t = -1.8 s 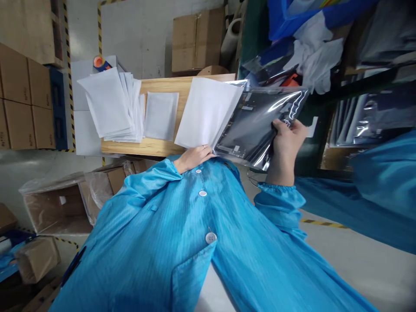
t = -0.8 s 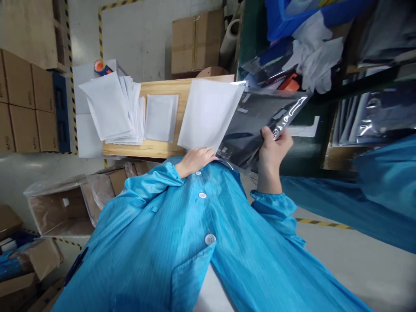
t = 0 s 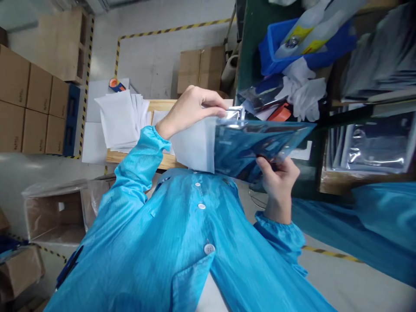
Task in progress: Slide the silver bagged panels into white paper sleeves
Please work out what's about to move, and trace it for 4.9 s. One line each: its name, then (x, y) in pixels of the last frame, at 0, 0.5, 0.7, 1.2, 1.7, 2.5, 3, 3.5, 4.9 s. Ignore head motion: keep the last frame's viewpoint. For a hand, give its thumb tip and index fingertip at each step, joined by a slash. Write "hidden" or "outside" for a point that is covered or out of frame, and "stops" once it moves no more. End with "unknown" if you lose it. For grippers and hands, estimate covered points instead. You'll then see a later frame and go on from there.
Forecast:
silver bagged panel: (254, 149) (234, 150) (230, 150) (230, 151) (260, 146) (266, 158) (263, 161) (259, 158) hidden
white paper sleeve: (195, 143) (184, 148) (183, 149) (182, 149) (205, 141) (215, 146) (205, 140) stops
left hand: (227, 113)/(226, 110) (187, 143)/(190, 128) (180, 138)/(178, 132) (188, 129)/(184, 130) (232, 107)/(228, 110) (240, 112)/(242, 108) (225, 140)/(225, 140) (224, 135)/(233, 132) (240, 132)/(247, 122)
right hand: (254, 158)/(262, 162) (243, 157)/(246, 153) (240, 157)/(243, 154) (240, 156)/(242, 154) (266, 153)/(271, 155) (275, 163)/(278, 167) (273, 163)/(278, 167) (270, 159)/(275, 162) unknown

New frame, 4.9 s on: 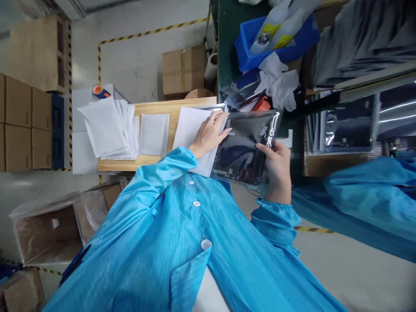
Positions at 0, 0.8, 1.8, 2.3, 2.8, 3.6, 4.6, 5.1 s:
silver bagged panel: hidden (237, 139) (235, 143) (233, 143) (235, 143) (235, 139) (266, 125) (265, 126)
white paper sleeve: (195, 139) (193, 135) (193, 134) (191, 132) (192, 134) (185, 146) (243, 66) (249, 78)
left hand: (224, 129)/(229, 120) (200, 167)/(202, 166) (196, 163)/(204, 160) (194, 162)/(199, 157) (200, 166)/(204, 166) (201, 117)/(194, 114) (187, 129)/(172, 119) (210, 148)/(206, 149)

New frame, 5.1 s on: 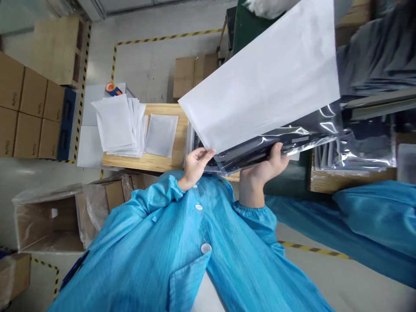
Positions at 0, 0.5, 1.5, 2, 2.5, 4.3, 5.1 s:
silver bagged panel: (276, 134) (214, 170) hidden hidden hidden hidden hidden
white paper sleeve: (266, 85) (223, 129) (190, 145) (163, 135) (161, 130) stops
silver bagged panel: (197, 143) (197, 143) (197, 143) (197, 143) (214, 141) (274, 181) (256, 150)
left hand: (219, 150)/(214, 152) (193, 153)/(189, 149) (172, 168)/(168, 164) (160, 163)/(159, 162) (180, 145)/(181, 147) unknown
right hand: (278, 143)/(284, 139) (250, 154)/(244, 156) (215, 156)/(215, 155) (196, 141)/(202, 122) (235, 135)/(237, 136) (294, 180)/(295, 183) (271, 146)/(275, 150)

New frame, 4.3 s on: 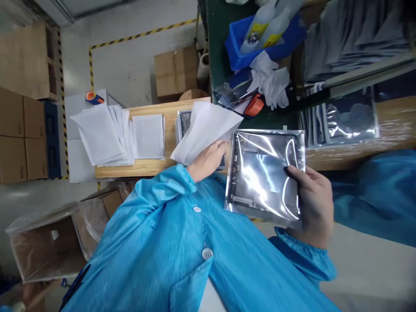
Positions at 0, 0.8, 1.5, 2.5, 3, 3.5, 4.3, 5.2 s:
silver bagged panel: (265, 173) (245, 144) (243, 141) (240, 147) (244, 144) (204, 177) hidden hidden
white paper sleeve: hidden (201, 133) (201, 132) (201, 134) (213, 123) (211, 136) (199, 171) (193, 160)
right hand: (284, 169)/(286, 172) (258, 137)/(262, 140) (258, 137)/(260, 143) (255, 148)/(257, 153) (250, 147)/(248, 155) (253, 157)/(237, 159) (218, 192)/(218, 190) (212, 173)/(215, 169)

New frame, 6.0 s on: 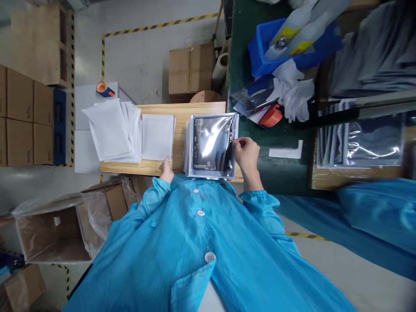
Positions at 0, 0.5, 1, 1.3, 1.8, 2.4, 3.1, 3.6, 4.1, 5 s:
silver bagged panel: (213, 145) (213, 145) (211, 145) (213, 144) (265, 139) (264, 174) (260, 154) (267, 156) (260, 155) (249, 154)
right hand: (234, 141)/(234, 143) (228, 138)/(231, 141) (229, 134)/(231, 139) (236, 131)/(233, 138) (271, 147)/(268, 149) (275, 173)/(279, 175) (271, 149)/(271, 149) (278, 146)/(278, 147) unknown

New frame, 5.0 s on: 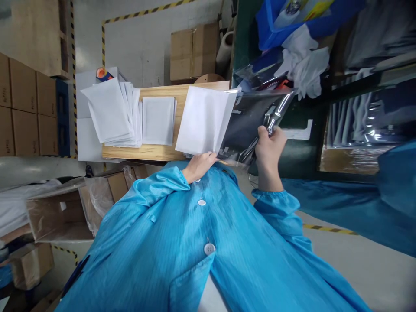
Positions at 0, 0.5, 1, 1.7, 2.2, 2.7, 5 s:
silver bagged panel: (250, 127) (233, 131) (204, 158) (207, 164) (205, 161) (205, 156) (208, 158)
white paper sleeve: (204, 120) (207, 104) (203, 121) (213, 130) (206, 119) (205, 111) (207, 122)
left hand: (218, 161)/(214, 162) (189, 136)/(187, 136) (176, 139)/(174, 136) (181, 146)/(180, 144) (181, 146)/(178, 144) (178, 141)/(175, 139) (179, 135)/(178, 136)
right hand: (260, 129)/(263, 135) (228, 147)/(226, 143) (250, 125)/(241, 131) (246, 146)/(258, 137) (246, 142)/(254, 136) (234, 146)/(235, 149) (234, 152)/(234, 156)

